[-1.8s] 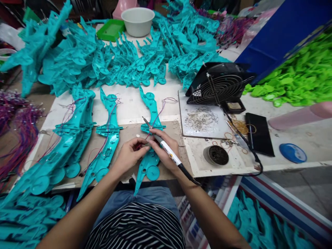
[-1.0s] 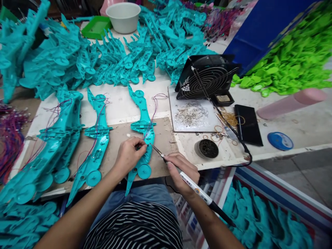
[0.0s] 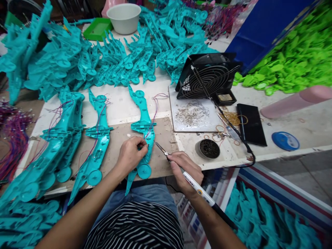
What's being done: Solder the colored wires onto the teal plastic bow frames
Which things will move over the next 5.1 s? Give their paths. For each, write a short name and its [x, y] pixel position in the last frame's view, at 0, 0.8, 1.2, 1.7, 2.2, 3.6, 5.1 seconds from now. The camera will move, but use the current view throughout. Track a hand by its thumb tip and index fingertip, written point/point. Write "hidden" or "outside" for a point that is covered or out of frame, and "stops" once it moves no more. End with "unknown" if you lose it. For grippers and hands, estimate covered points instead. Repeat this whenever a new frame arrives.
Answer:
white soldering iron: [191, 181] [168, 128] [150, 119] [147, 136] [117, 152] [54, 174] [44, 178]
teal bow frame with wires: [144, 127] [144, 128] [143, 130] [99, 131] [101, 127] [33, 146] hidden
teal bow frame with wires: [101, 131] [101, 131] [101, 131] [103, 134] [104, 130] [53, 144] hidden
stack of wired teal bow frames: [62, 134] [62, 134] [62, 134] [62, 134] [62, 134] [24, 157] hidden
left hand: [144, 146]/[146, 147] [144, 163]/[138, 146] [136, 166]/[135, 151] [99, 171]/[94, 153] [106, 150]/[92, 132] [21, 173]/[44, 170] unknown
right hand: [172, 161]/[165, 158] [160, 125]/[154, 117] [146, 115]/[137, 111] [139, 129]/[127, 120] [101, 149]/[106, 135] [14, 180]/[44, 148] outside/[10, 174]

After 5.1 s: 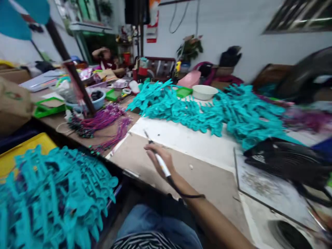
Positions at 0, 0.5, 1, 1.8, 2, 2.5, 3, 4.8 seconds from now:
white soldering iron: [161, 162] [202, 132] [182, 109] [237, 110] [297, 200] [230, 210] [228, 219] hidden
teal plastic bow frame: hidden hidden [172, 102] [216, 79] [237, 133] [191, 154] [162, 146] [168, 146]
teal plastic bow frame: hidden hidden hidden [216, 85] [240, 138] [193, 158] [186, 153] [186, 153]
teal plastic bow frame: hidden hidden hidden [219, 88] [245, 142] [197, 160] [205, 160] [205, 160]
teal plastic bow frame: hidden hidden hidden [226, 86] [257, 139] [210, 167] [224, 179] [227, 170]
right hand: [145, 152]/[144, 149] [194, 125]/[195, 125] [177, 108]/[181, 106] [223, 106]/[232, 97] [262, 171]/[273, 164] [219, 194]/[222, 188] [216, 198]/[219, 188] unknown

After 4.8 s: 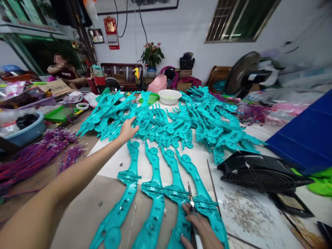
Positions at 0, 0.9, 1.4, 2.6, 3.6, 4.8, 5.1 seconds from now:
white soldering iron: hidden [129, 220] [127, 240] [151, 220] [149, 221] stops
teal plastic bow frame: [130, 178] [129, 179] [130, 184] stops
teal plastic bow frame: [143, 114] [88, 205] [105, 185] [107, 179] stops
left hand: [137, 127]/[134, 118] outside/[74, 227] [86, 227]/[95, 205] [19, 188]/[11, 194] [13, 169]/[2, 173] [46, 196]/[53, 193] [46, 185]/[34, 190]

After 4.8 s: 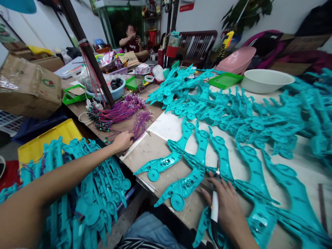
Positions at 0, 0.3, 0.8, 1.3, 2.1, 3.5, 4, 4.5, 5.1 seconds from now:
white soldering iron: [215, 203] [215, 203] [214, 202] [214, 202] [214, 202] [216, 205] [219, 210] [226, 210] [182, 186]
teal plastic bow frame: [225, 175] [225, 175] [225, 175] [225, 175] [225, 175] [225, 175] [225, 175] [227, 181] [225, 183]
thin red and blue wire: hidden hidden hidden [132, 137] [146, 137] [135, 69] [138, 75] [152, 86] [148, 94]
left hand: [131, 140]/[133, 140] [132, 133]/[127, 133] [135, 135]/[132, 133] [124, 145]/[125, 145] [150, 147]/[145, 146] [138, 71]/[136, 74] [138, 68]/[137, 74] [145, 81]/[149, 82] [141, 89]/[142, 91]
right hand: [201, 188]/[204, 178] [202, 190]/[204, 178] [202, 188]/[204, 177] [203, 188]/[203, 177] [202, 189]/[203, 177] [204, 189]/[203, 178] [206, 192]/[205, 182] [212, 191]/[212, 179] [174, 179]/[171, 166]

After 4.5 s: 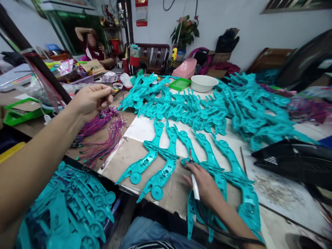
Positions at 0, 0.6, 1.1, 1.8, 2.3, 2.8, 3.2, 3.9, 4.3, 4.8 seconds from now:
white soldering iron: [195, 184] [162, 178] outside [175, 146] [161, 157] [157, 165] [181, 180] [177, 204] [178, 208] [187, 205]
thin red and blue wire: [117, 95] [114, 103] [148, 126] [154, 148] [148, 143] stops
left hand: [110, 91]/[113, 92] [106, 99]/[107, 101] [141, 130]/[138, 132] [141, 176]/[139, 179] [144, 159]/[140, 160] [146, 164]/[143, 165] [143, 165]/[139, 166] [140, 170]/[138, 171] stops
right hand: [183, 173]/[182, 164] [154, 174]/[150, 164] [277, 202]/[294, 185] [163, 138]/[157, 137] [150, 154]/[151, 148] [145, 158]/[146, 154] [161, 167]/[157, 160] [157, 187]/[152, 184] [157, 189]/[152, 184] [166, 185]/[160, 182]

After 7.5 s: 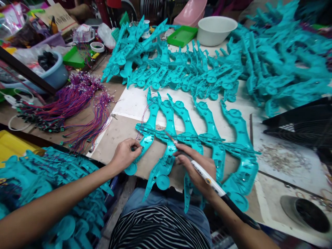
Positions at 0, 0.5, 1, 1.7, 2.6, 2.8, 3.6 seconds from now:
white soldering iron: [205, 177] [192, 149] [202, 151] [186, 156] stops
teal plastic bow frame: [191, 139] [193, 137] [198, 136] stops
thin red and blue wire: [144, 118] [144, 118] [140, 118] [134, 136] stops
left hand: [139, 148]/[140, 149] [139, 148]/[139, 149] [136, 145]/[137, 148] [89, 134]/[94, 133] [80, 110]/[81, 112] [80, 108]/[81, 111] [91, 132]/[89, 139]
right hand: [179, 153]/[173, 145] [183, 140]/[181, 131] [191, 140]/[190, 130] [172, 147]/[171, 136] stops

